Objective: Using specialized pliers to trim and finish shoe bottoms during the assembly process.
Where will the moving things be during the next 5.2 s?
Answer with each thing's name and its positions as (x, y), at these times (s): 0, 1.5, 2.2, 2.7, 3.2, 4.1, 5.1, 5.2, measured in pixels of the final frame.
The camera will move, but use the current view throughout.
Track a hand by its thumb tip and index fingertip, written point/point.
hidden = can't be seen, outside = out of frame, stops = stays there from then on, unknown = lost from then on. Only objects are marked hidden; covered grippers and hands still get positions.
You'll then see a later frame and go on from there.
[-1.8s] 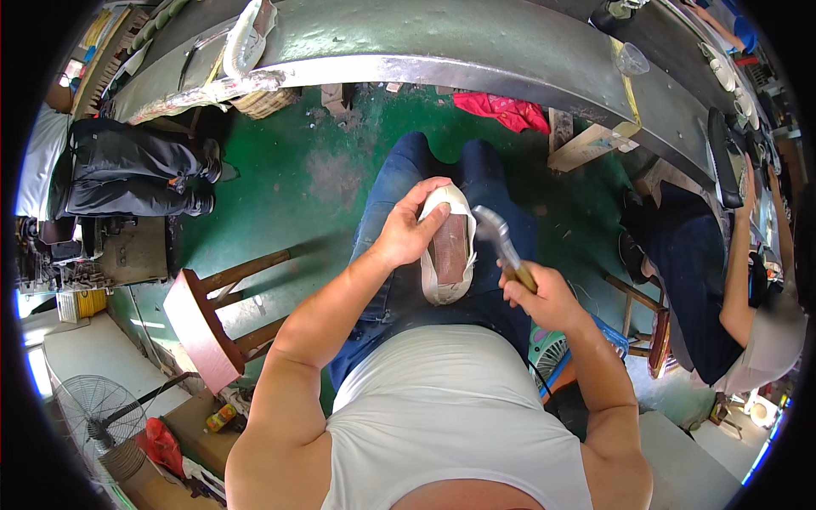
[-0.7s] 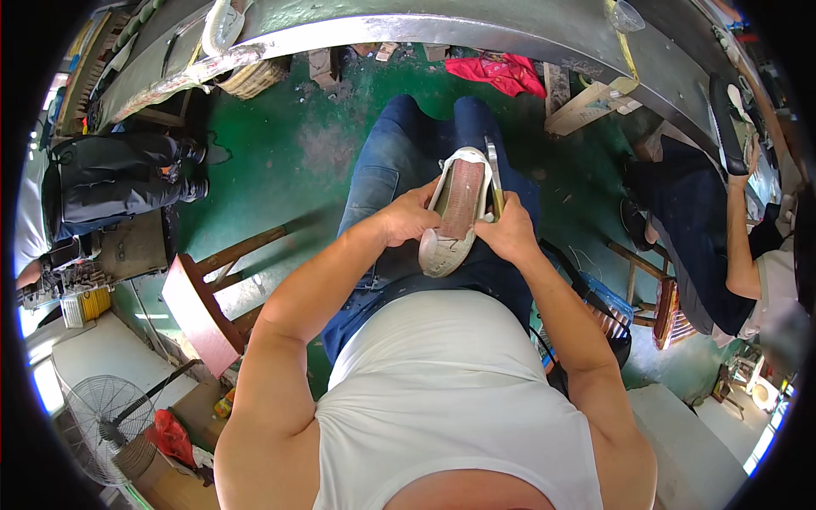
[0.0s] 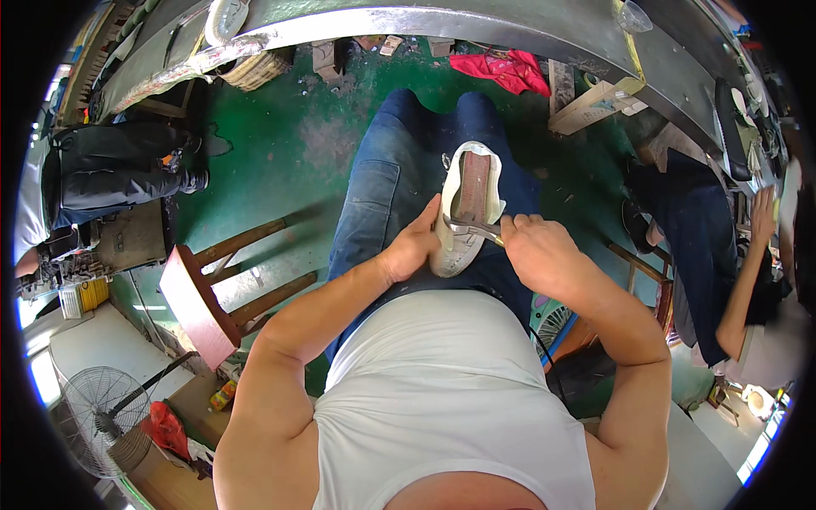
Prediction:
metal lasting pliers: (482, 231) (481, 221) (515, 225) (485, 225) (481, 205) (496, 225) (527, 176) (595, 135)
white loafer on a last: (467, 208) (459, 203) (454, 211) (460, 211) (458, 204) (463, 200) (459, 202) (447, 198)
left hand: (451, 238)/(448, 196) (449, 248)/(436, 193) (462, 200)/(454, 180) (439, 214)/(440, 196) (450, 203)/(437, 173) (451, 210)/(463, 180) (440, 237)/(432, 191) (426, 226)/(425, 181)
right hand: (511, 249)/(507, 223) (494, 240)/(502, 242) (517, 257)/(517, 250) (503, 253)/(511, 245) (503, 224)/(504, 205) (502, 246)/(494, 252) (536, 206)/(541, 205) (594, 163)/(596, 159)

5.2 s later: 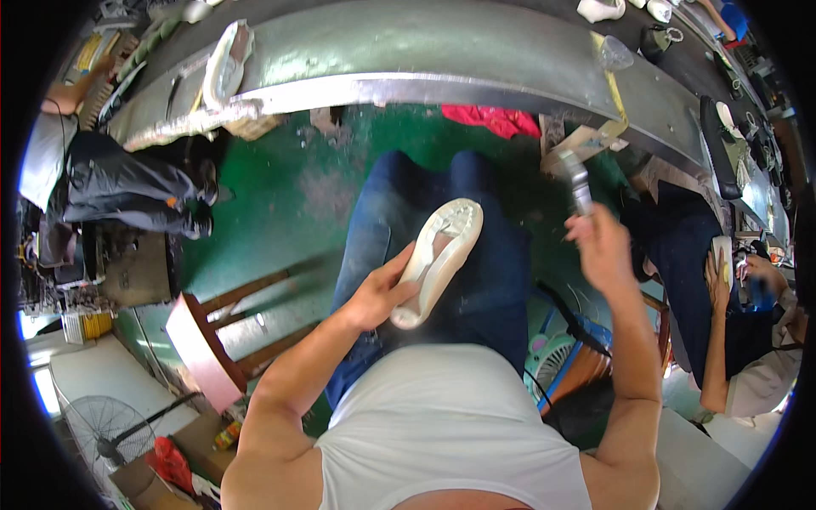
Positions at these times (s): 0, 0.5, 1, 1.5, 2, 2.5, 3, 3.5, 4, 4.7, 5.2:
metal lasting pliers: (579, 187) (666, 98) (664, 101) (672, 119) (663, 104) (664, 103) (548, 235) (475, 263) (466, 252) (466, 240) (461, 257)
white loafer on a last: (437, 261) outside outside outside outside outside outside outside outside outside hidden
white loafer on a last: hidden outside outside outside outside (419, 221) (444, 273) (429, 262) stops
left hand: (418, 288)/(417, 244) outside outside outside outside (402, 272)/(389, 208) (490, 249)/(480, 214) (430, 225)/(428, 191) (442, 253)/(440, 192) (434, 220)/(436, 193) (434, 224)/(441, 200)
right hand: (578, 217)/(581, 210) (664, 108)/(678, 111) (665, 114)/(679, 116) (672, 131)/(685, 130) (665, 118)/(679, 120) (657, 128)/(674, 123) (545, 252)/(537, 253) (476, 300)/(473, 287) (477, 268)/(462, 272) (465, 272)/(465, 272) (476, 288)/(483, 275)

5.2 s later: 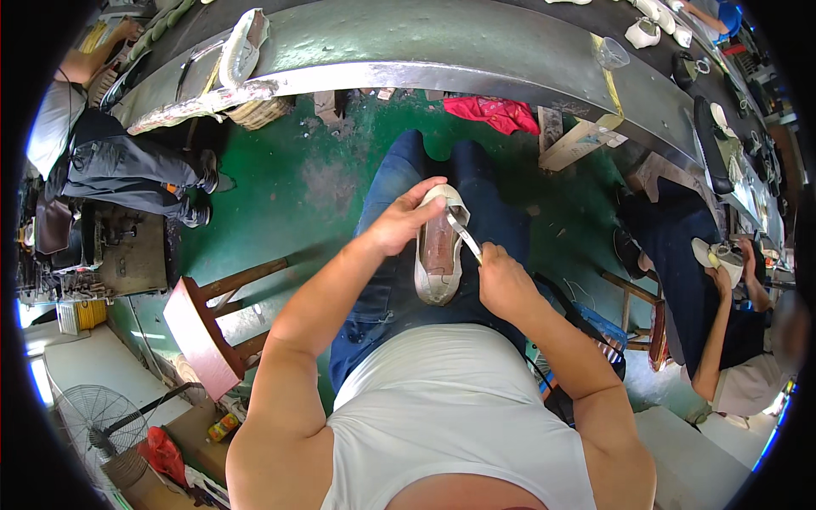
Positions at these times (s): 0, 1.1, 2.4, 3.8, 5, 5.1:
metal lasting pliers: (467, 238) (497, 216) (463, 268) (466, 256) (496, 268) (492, 267)
white loafer on a last: (439, 246) (456, 248) (459, 240) (460, 246) (456, 253) (457, 254)
left hand: (443, 204)/(449, 183) (442, 244)/(445, 238) (424, 230)/(433, 235) (441, 268)/(434, 242) (436, 219)/(454, 224) (437, 228)/(449, 226)
right hand: (481, 269)/(487, 257) (470, 249)/(484, 237) (478, 295)/(485, 283) (480, 270)/(493, 273) (507, 296)/(504, 276) (504, 288)/(499, 264)

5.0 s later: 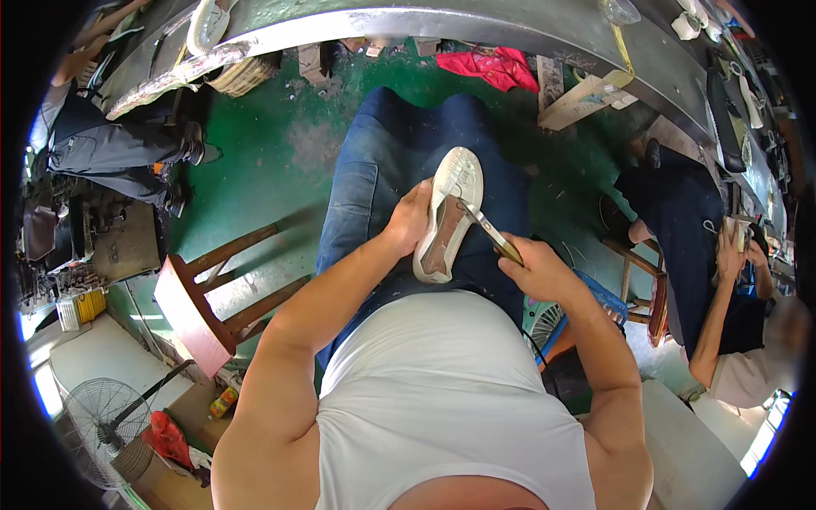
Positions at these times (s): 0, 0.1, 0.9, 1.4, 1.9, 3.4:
metal lasting pliers: (491, 232) (486, 231) (470, 216) (479, 222) (478, 174) (474, 194)
left hand: (425, 178)/(445, 183) (426, 188)/(441, 186) (437, 190)/(430, 176) (451, 187)/(445, 182) (460, 194)/(444, 190) (453, 253)/(416, 195)
right hand: (503, 263)/(500, 241) (500, 254)/(494, 227) (475, 242)/(484, 239) (482, 239)/(477, 248) (488, 195)/(504, 203) (484, 208)/(493, 221)

